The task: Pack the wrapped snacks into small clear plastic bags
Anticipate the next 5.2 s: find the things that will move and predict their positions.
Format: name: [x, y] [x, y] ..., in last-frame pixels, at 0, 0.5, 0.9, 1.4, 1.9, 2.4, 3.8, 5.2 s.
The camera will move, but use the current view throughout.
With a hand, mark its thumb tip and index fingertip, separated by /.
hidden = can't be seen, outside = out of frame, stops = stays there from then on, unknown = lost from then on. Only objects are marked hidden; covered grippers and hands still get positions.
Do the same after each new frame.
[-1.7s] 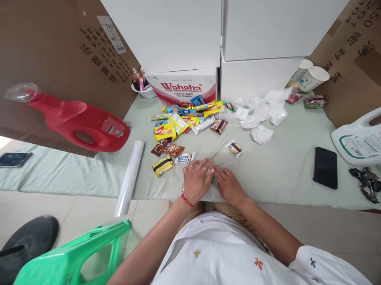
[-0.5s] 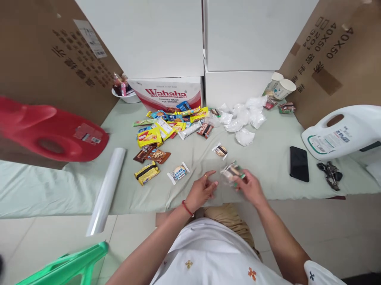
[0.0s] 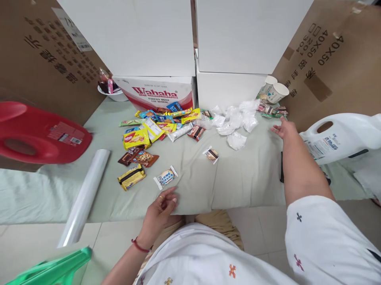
blue and white snack packet: [166, 177] [166, 177] [173, 179] [185, 185] [183, 189] hidden hidden hidden
white and brown snack packet: [211, 155] [211, 155] [211, 155] [192, 174] [184, 181] [185, 184] stops
clear plastic sheet: [236, 141] [236, 141] [236, 141] [236, 141] [236, 140] [206, 157] [177, 176] [183, 184]
left hand: [177, 200]/[174, 193] [147, 186]/[143, 196] [174, 184]/[173, 174] [175, 189]/[173, 172] [173, 192]/[180, 187] [199, 178]/[194, 165] [176, 177]/[179, 182] [184, 189]/[185, 185]
right hand: [279, 117]/[276, 122] [244, 170]/[242, 169] [222, 170]/[225, 164] [195, 179]/[193, 169] [242, 143]/[242, 139] [211, 160]/[215, 162] [196, 168]/[197, 168] [192, 178]/[194, 183]

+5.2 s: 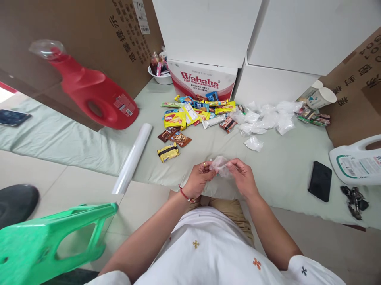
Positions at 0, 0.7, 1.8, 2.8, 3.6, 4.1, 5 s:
white and brown snack packet: [220, 167] [220, 167] [220, 167] [220, 167] [220, 167] [220, 167] [213, 156]
clear plastic sheet: [220, 166] [232, 176] [250, 171] [257, 174] [263, 187] [266, 187] [252, 180]
left hand: [222, 170]/[218, 168] [218, 162]/[218, 173] [206, 170]/[199, 167] [252, 179]/[247, 190] [230, 167]/[223, 171] [244, 201]/[243, 177] [239, 203]/[242, 184]
right hand: [228, 163]/[227, 168] [255, 162]/[255, 167] [291, 179]/[289, 182] [254, 185]/[246, 184] [280, 175]/[278, 180] [280, 172]/[279, 169] [212, 161]/[216, 154]

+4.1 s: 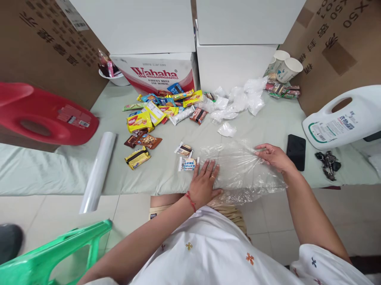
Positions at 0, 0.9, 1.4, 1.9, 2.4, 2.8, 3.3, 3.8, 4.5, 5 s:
blue and white snack packet: [188, 165] [189, 166] [193, 143] [202, 171] [218, 183] hidden hidden hidden hidden hidden
white and brown snack packet: [185, 150] [187, 150] [194, 137] [204, 168] [217, 178] [190, 164] [191, 169] [191, 169] [189, 166] [187, 156]
clear plastic sheet: [239, 172] [229, 167] [209, 171] [175, 173] [192, 170] [182, 170] [179, 169] [184, 168] [180, 164] [181, 165]
left hand: [224, 189]/[221, 167] [220, 193]/[220, 173] [209, 186]/[205, 169] [167, 176]/[171, 174] [180, 159]/[183, 148] [172, 166]/[169, 153] [157, 182]/[157, 171] [171, 167]/[175, 156] [172, 162]/[175, 149] [171, 162]/[174, 149]
right hand: [254, 153]/[255, 151] [184, 157]/[189, 148] [184, 149]/[189, 135] [199, 177]/[198, 163] [224, 180]/[214, 175] [190, 170]/[190, 161] [206, 173]/[207, 153] [192, 153]/[189, 144] [191, 172]/[187, 160] [187, 166]/[185, 155]

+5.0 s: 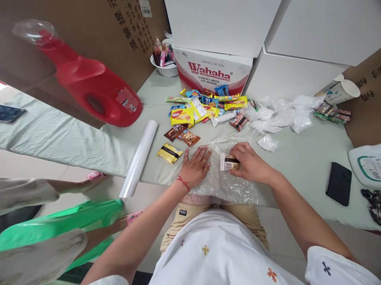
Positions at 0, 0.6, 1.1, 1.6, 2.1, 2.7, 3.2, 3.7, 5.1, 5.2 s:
white and brown snack packet: [230, 162] [220, 167] [220, 167] [220, 167] [220, 167] [220, 167] hidden hidden hidden hidden
clear plastic sheet: [225, 171] [226, 170] [226, 170] [226, 170] [226, 170] [226, 170] [226, 170] [223, 172] [216, 172] [218, 170]
green-edged snack packet: [253, 104] [253, 104] [253, 104] [253, 104] [253, 104] [252, 102] [222, 167] stops
long white snack bar: [224, 118] [216, 118] [225, 131] stops
left hand: [209, 163]/[213, 151] [208, 163]/[213, 152] [208, 163]/[213, 151] [209, 163]/[213, 151] [209, 163]/[213, 151] [206, 160]/[208, 147] [196, 151]/[203, 143] [203, 152]/[208, 150] [212, 183]/[215, 162] [218, 196]/[219, 174]
right hand: [229, 173]/[228, 160] [218, 126]/[215, 116] [226, 121]/[225, 118] [223, 116]/[222, 113] [229, 111]/[232, 107] [247, 106]/[255, 105] [221, 164]/[221, 150] [236, 152]/[236, 153] [233, 160]/[233, 165] [233, 160]/[233, 165]

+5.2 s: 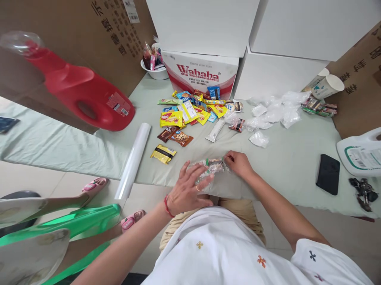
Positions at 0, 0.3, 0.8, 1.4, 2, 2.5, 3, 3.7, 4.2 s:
green-edged snack packet: [215, 165] [214, 166] [218, 164] [220, 163] [209, 166] hidden hidden [211, 163] [207, 163]
left hand: [210, 192]/[210, 171] [183, 160]/[181, 158] [212, 176]/[224, 170] [210, 172]/[222, 167] [194, 175]/[191, 168] [208, 159]/[205, 160] [210, 167]/[210, 152] [207, 174]/[211, 154] [207, 171]/[208, 160]
right hand: [226, 158]/[226, 162] [225, 159]/[226, 161] [232, 161]/[235, 157] [230, 157]/[233, 159] [199, 186]/[201, 167] [204, 187]/[212, 160] [218, 174]/[207, 164] [222, 169]/[212, 157] [210, 170]/[208, 159]

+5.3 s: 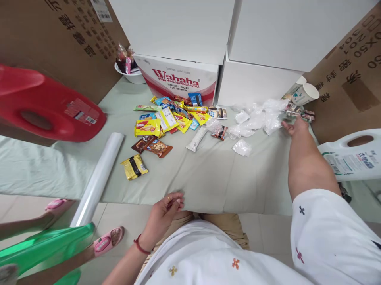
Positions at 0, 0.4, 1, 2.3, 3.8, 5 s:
crumpled clear plastic sheet: [242, 147] [242, 147] [242, 147] [219, 167] [209, 190] [211, 192]
left hand: [182, 200]/[182, 197] [175, 203]/[182, 203] [171, 207]/[179, 207] [209, 195]/[208, 188] [178, 171]/[174, 177] [221, 181]/[216, 189]

